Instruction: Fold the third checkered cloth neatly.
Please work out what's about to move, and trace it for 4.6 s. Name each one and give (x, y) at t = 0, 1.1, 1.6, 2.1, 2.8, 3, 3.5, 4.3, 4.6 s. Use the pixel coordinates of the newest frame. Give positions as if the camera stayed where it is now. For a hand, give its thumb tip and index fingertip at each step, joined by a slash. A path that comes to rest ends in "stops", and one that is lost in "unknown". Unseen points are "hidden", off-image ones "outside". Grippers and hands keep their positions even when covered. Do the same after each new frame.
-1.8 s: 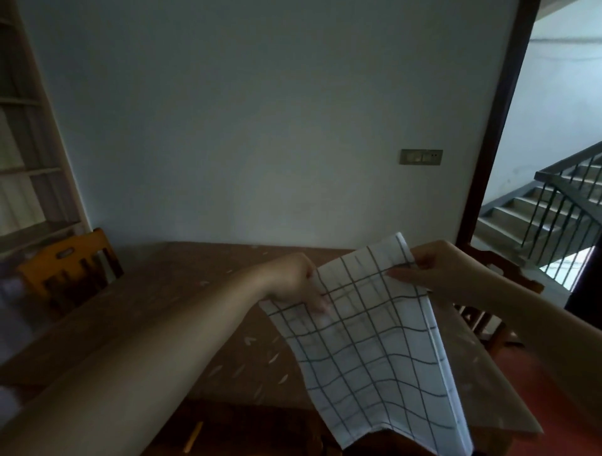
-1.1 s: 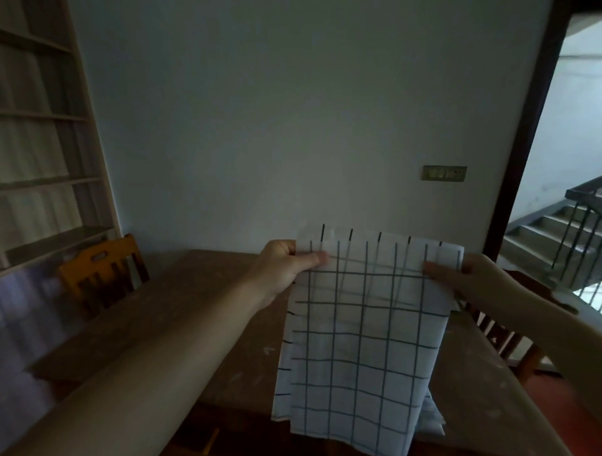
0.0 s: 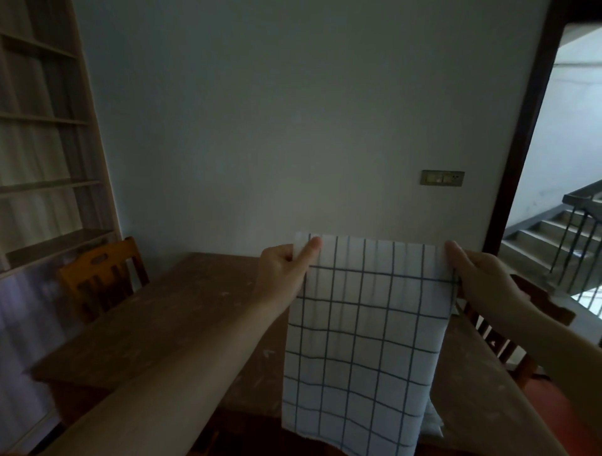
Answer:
white checkered cloth: (365, 338) (373, 316) (357, 299) (391, 321) (370, 347) (372, 341) (383, 336) (384, 332) (386, 327)
left hand: (317, 239)/(301, 275) (381, 203)/(372, 211) (386, 209)/(385, 212) (308, 260)/(339, 278) (344, 283)/(340, 292) (338, 297)/(342, 303) (339, 285)/(342, 291) (335, 274)/(342, 282) (337, 270)/(343, 276)
right hand: (445, 242)/(440, 282) (431, 313)/(448, 335) (399, 290)/(404, 295) (425, 252)/(419, 263) (428, 298)/(433, 272) (431, 296)/(433, 276) (457, 293)/(447, 282) (454, 288)/(450, 281) (460, 286)/(454, 274)

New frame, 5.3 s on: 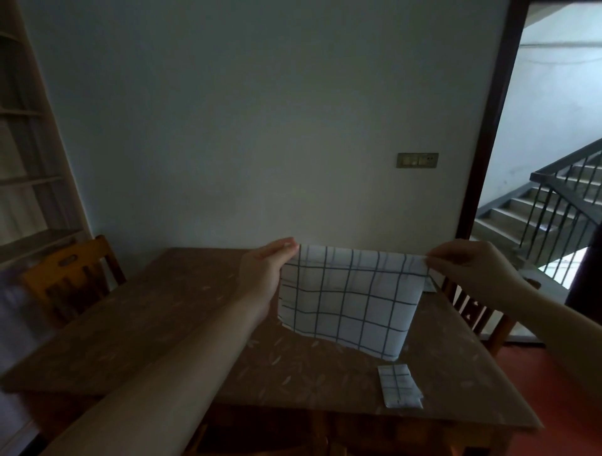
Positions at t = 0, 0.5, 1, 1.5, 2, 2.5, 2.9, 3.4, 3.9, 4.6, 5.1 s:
white checkered cloth: (350, 297) (354, 285) (360, 314) (375, 313) (394, 309) (404, 296) (420, 293) (407, 287) (373, 307) (384, 298) (383, 276)
left hand: (297, 243)/(296, 239) (377, 258)/(345, 181) (358, 233)/(353, 246) (360, 253)/(366, 238) (348, 261)/(339, 253) (341, 253)/(327, 247) (358, 240)/(341, 244) (348, 227)/(346, 224) (366, 211)/(369, 217) (340, 262)/(325, 285) (350, 246)/(340, 267)
right hand: (427, 259)/(424, 260) (375, 224)/(371, 232) (392, 280)/(399, 241) (405, 263)/(407, 269) (429, 258)/(420, 262) (448, 228)/(435, 235) (446, 220)/(438, 196) (448, 217)/(442, 214) (385, 216)/(377, 223) (388, 191)/(394, 211) (442, 169)/(403, 200)

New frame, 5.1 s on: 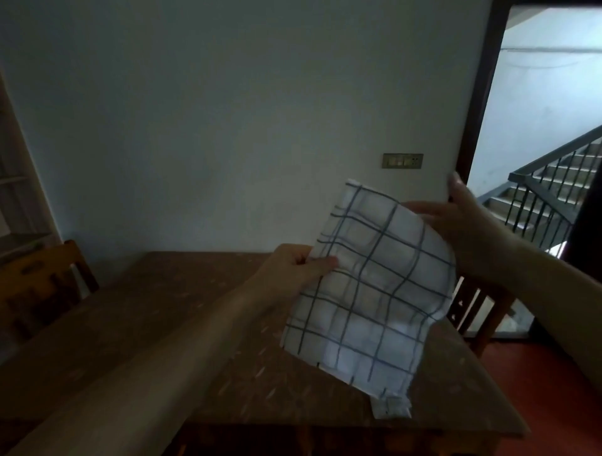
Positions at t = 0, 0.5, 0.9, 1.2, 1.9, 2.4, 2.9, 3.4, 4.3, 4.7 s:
white checkered cloth: (372, 291) (352, 289) (375, 278) (381, 289) (393, 306) (412, 349) (377, 325) (342, 303) (374, 280) (375, 300)
left hand: (335, 258)/(324, 282) (317, 257)/(326, 269) (317, 266)/(320, 277) (312, 250)/(326, 252) (338, 274)/(347, 274) (348, 286)/(352, 299) (355, 225)/(329, 257) (327, 205)/(311, 232) (341, 273)/(348, 272) (322, 271)/(337, 274)
right hand: (436, 176)/(392, 208) (380, 296)/(374, 266) (405, 268)/(397, 261) (421, 261)/(421, 263) (456, 307)/(414, 260) (380, 241)/(383, 264) (368, 237)/(371, 264) (389, 304)/(387, 311) (405, 278)/(383, 282) (407, 279)/(392, 281)

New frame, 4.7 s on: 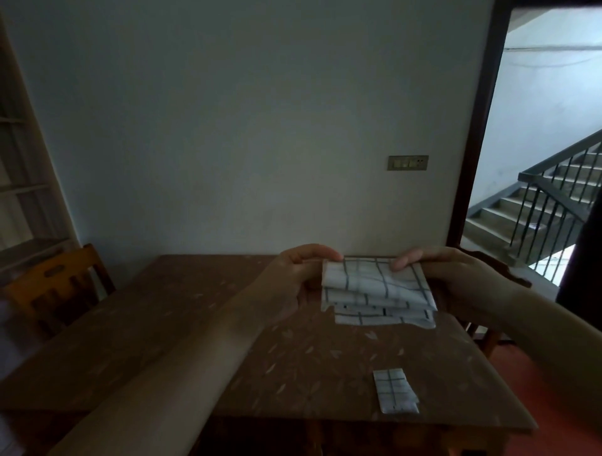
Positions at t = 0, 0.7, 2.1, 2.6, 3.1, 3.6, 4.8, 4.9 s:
white checkered cloth: (376, 290) (380, 279) (379, 285) (361, 312) (309, 304) (218, 312) (242, 373) (242, 372)
left hand: (327, 265)/(341, 266) (340, 239)/(367, 272) (348, 245)/(350, 266) (344, 320)/(345, 319) (295, 276)/(300, 289) (191, 307)/(200, 314) (232, 375)/(231, 374) (232, 373)/(230, 370)
right hand: (405, 270)/(391, 271) (422, 256)/(418, 277) (394, 245)/(393, 273) (370, 296)/(370, 298) (313, 308)/(314, 314) (230, 332)/(228, 325) (257, 383)/(257, 381) (257, 382)/(257, 381)

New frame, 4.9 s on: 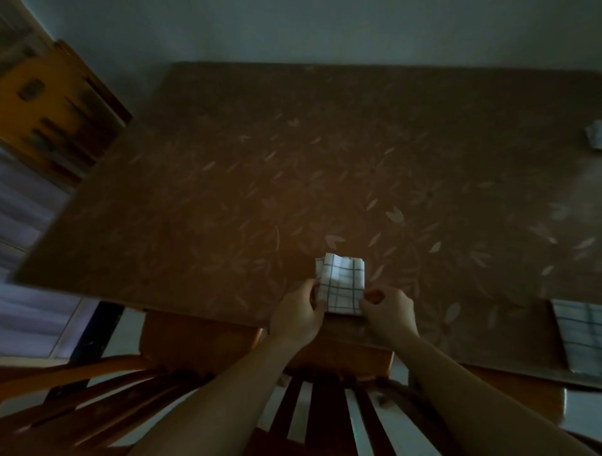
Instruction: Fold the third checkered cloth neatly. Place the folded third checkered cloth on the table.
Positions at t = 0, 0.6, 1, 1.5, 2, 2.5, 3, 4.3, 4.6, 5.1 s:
white checkered cloth: (341, 284) (335, 291) (341, 288) (330, 288) (334, 299) stops
white checkered cloth: (580, 337) (580, 337) (580, 337) (580, 337) (580, 337) (580, 337) (580, 337) (589, 334) (578, 329) (575, 325)
left hand: (329, 290)/(322, 277) (299, 321)/(286, 285) (327, 306)/(330, 267) (312, 300)/(316, 275) (315, 317)/(319, 288) (316, 316)/(315, 285) (470, 341)/(434, 276) outside/(575, 351) (586, 355)/(571, 342) (589, 353)/(574, 340)
right hand: (364, 300)/(363, 296) (392, 346)/(409, 331) (351, 310)/(356, 279) (339, 309)/(341, 298) (347, 321)/(346, 307) (343, 321)/(346, 309) outside outside outside outside

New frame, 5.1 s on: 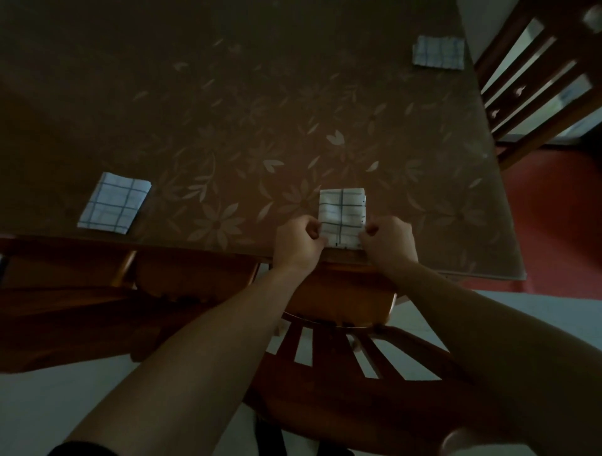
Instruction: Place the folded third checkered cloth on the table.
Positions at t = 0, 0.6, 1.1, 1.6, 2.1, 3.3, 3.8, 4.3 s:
white checkered cloth: (439, 53) (439, 53) (439, 53) (439, 53) (439, 53) (439, 53) (436, 55) (428, 69)
left hand: (326, 234)/(320, 225) (331, 234)/(320, 218) (462, 200)/(445, 148) outside outside outside/(531, 6) (476, 55)/(466, 62) (461, 70)/(452, 72)
right hand: (365, 231)/(363, 240) (379, 233)/(379, 244) outside outside outside outside (461, 37)/(459, 39) (450, 52)/(449, 55)

